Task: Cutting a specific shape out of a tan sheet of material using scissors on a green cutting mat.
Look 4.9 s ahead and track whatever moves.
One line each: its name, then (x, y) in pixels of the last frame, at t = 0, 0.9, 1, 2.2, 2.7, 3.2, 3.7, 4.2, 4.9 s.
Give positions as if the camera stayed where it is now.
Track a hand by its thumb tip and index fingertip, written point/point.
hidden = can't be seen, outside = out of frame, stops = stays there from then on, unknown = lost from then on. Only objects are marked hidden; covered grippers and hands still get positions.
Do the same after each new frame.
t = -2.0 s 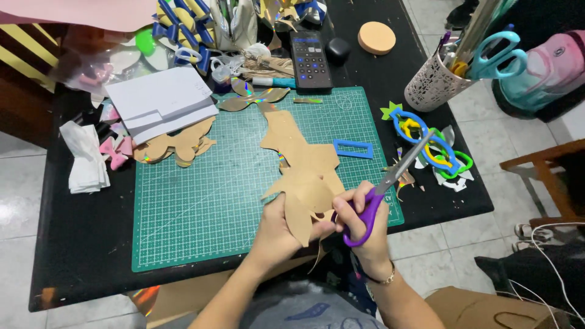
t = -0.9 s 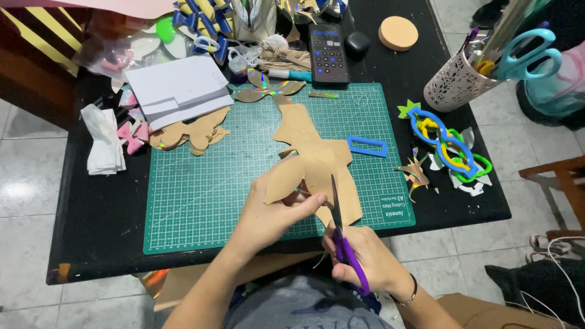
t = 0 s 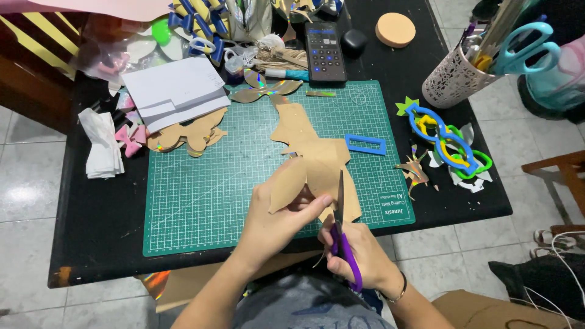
tan four-petal cutout with holographic back: (307, 178) (313, 177) (313, 178) (309, 184) (312, 183) (314, 184) (317, 188) (322, 190) (325, 192)
left hand: (329, 200)/(317, 175) (332, 200)/(311, 163) (331, 201)/(311, 161) (325, 205)/(312, 167) (327, 204)/(325, 164) (325, 209)/(319, 167) (328, 217)/(327, 169) (324, 232)/(320, 148) (325, 200)/(322, 150)
right hand: (329, 262)/(333, 250) (332, 259)/(332, 250) (336, 258)/(335, 252) (339, 262)/(347, 258) (345, 265)/(346, 253) (340, 266)/(353, 258) (347, 269)/(349, 255) (341, 263)/(353, 255) (330, 255)/(345, 249)

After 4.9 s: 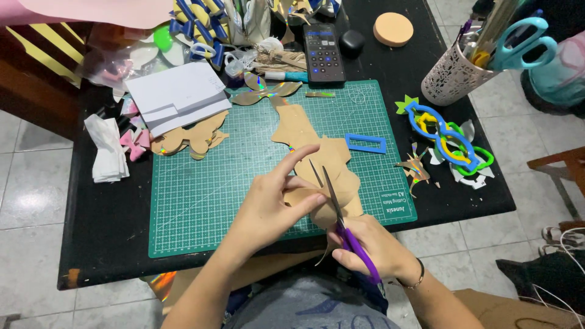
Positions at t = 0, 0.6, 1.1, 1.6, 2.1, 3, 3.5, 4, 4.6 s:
purple-handled scissors: (342, 226) (339, 229) (340, 226) (341, 223) (344, 223) (342, 223) (344, 221) (342, 215) (343, 203)
tan four-petal cutout with holographic back: (324, 190) (327, 188) (330, 188) (334, 191) (336, 191) (332, 192) (337, 197) stops
left hand: (324, 199)/(320, 149) (327, 199)/(319, 197) (326, 190)/(322, 199) (334, 197)/(331, 203) (335, 193)/(328, 198) (332, 184)/(328, 190) (333, 187)/(321, 212) (331, 188)/(326, 199) (337, 187)/(329, 201)
right hand: (330, 253)/(346, 247) (325, 246)/(329, 244) (323, 242)/(332, 245) (323, 240)/(328, 233) (328, 244)/(336, 239) (324, 245)/(332, 242) (323, 249)/(320, 254) (314, 243)/(322, 250) (321, 243)/(326, 237)

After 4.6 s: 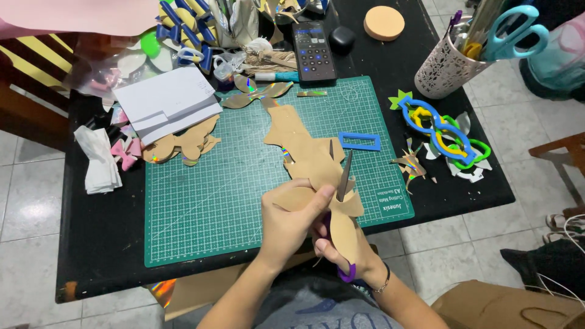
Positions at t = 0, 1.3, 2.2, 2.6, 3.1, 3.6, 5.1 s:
purple-handled scissors: (339, 203) (337, 205) (339, 214) (340, 217) stops
tan four-petal cutout with holographic back: (329, 198) (324, 202) (321, 207) (322, 213) (320, 216) (320, 217) (318, 225)
right hand: (318, 244)/(323, 238) (314, 242)/(321, 247) (319, 250)/(328, 244) (323, 247)/(334, 243) (324, 250)/(338, 247) (324, 248)/(344, 245) (326, 249)/(346, 245)

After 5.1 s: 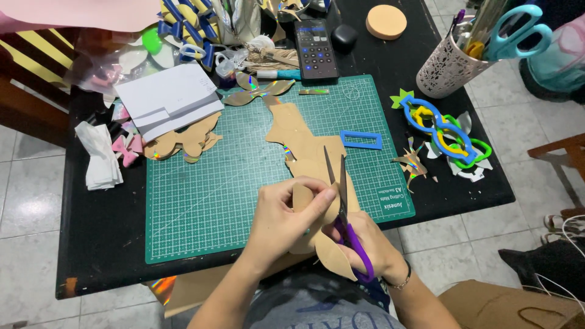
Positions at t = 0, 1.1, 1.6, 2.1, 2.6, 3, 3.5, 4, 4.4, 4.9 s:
purple-handled scissors: (343, 218) (344, 174) (331, 172) (317, 171) (435, 144) (444, 168) (398, 208) (375, 215) (361, 250) (374, 224)
tan four-petal cutout with holographic back: (320, 222) (279, 294) (261, 267) (241, 243) (219, 186) (263, 77) (265, 87) stops
large irregular tan sheet: (314, 163) (314, 163) (314, 163) (314, 163) (314, 163) (314, 163) (314, 163) (314, 163) (309, 181) (307, 189)
thin tan holographic offcut: hidden (317, 184) (309, 180) (304, 182) (409, 164) stops
left hand: (333, 192)/(329, 200) (287, 290)/(293, 273) (267, 277)/(287, 275) (240, 247)/(249, 223) (230, 192)/(249, 188) (266, 96)/(269, 75) (299, 237)/(307, 232) (322, 272)/(326, 258) (346, 259)/(357, 242) (332, 232)/(342, 214)
right hand: (326, 247)/(347, 243) (322, 197)/(342, 190) (309, 198)/(335, 185) (308, 189)/(324, 176) (421, 167)/(428, 155) (423, 186)/(434, 176) (377, 226)/(388, 217) (359, 227)/(370, 219) (364, 235)/(362, 239) (343, 243)/(362, 239)

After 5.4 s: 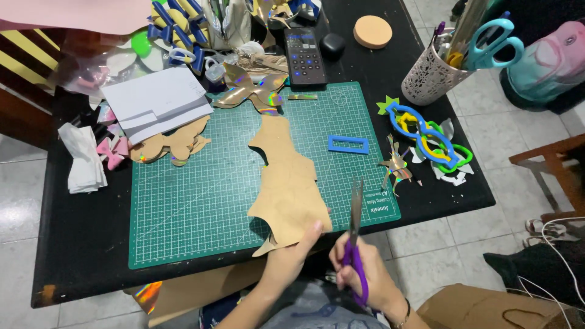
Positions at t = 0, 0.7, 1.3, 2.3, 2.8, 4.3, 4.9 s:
purple-handled scissors: (353, 243) (337, 263) (337, 266) (340, 271) (341, 270) (339, 271) (343, 274)
large irregular tan sheet: (288, 185) (293, 186) (291, 187) (296, 196) (295, 197) (297, 202) (297, 203)
left hand: (318, 225)/(313, 205) (323, 227)/(323, 224) (323, 235)/(323, 235) (321, 243)/(300, 219) (320, 245)/(296, 218) (316, 259)/(299, 233) (314, 262)/(294, 235)
right hand: (341, 269)/(343, 260) (336, 291)/(330, 286) (334, 287)/(331, 291) (340, 296)/(333, 294) (338, 295)/(340, 300) (345, 303)/(346, 299) (348, 308)/(355, 302)

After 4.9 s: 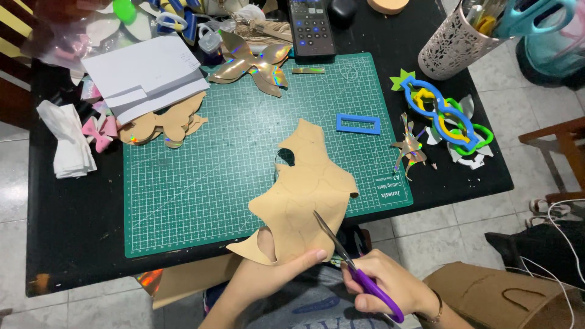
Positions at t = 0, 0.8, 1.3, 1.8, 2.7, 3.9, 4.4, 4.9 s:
large irregular tan sheet: (304, 196) (302, 201) (293, 205) (299, 204) (301, 206) (311, 210) (306, 211) (306, 212)
left hand: (320, 252)/(298, 222) (306, 285)/(306, 237) (299, 244)/(304, 222) (319, 231)/(311, 209) (322, 234)/(313, 213) (330, 227)/(323, 211) (326, 228)/(318, 208) (326, 230)/(322, 210)
right hand: (357, 303)/(363, 293) (357, 310)/(366, 297) (371, 308)/(374, 294) (342, 299)/(350, 294) (333, 291)/(347, 288) (341, 286)/(331, 285) (338, 286)/(321, 268) (342, 287)/(353, 296)

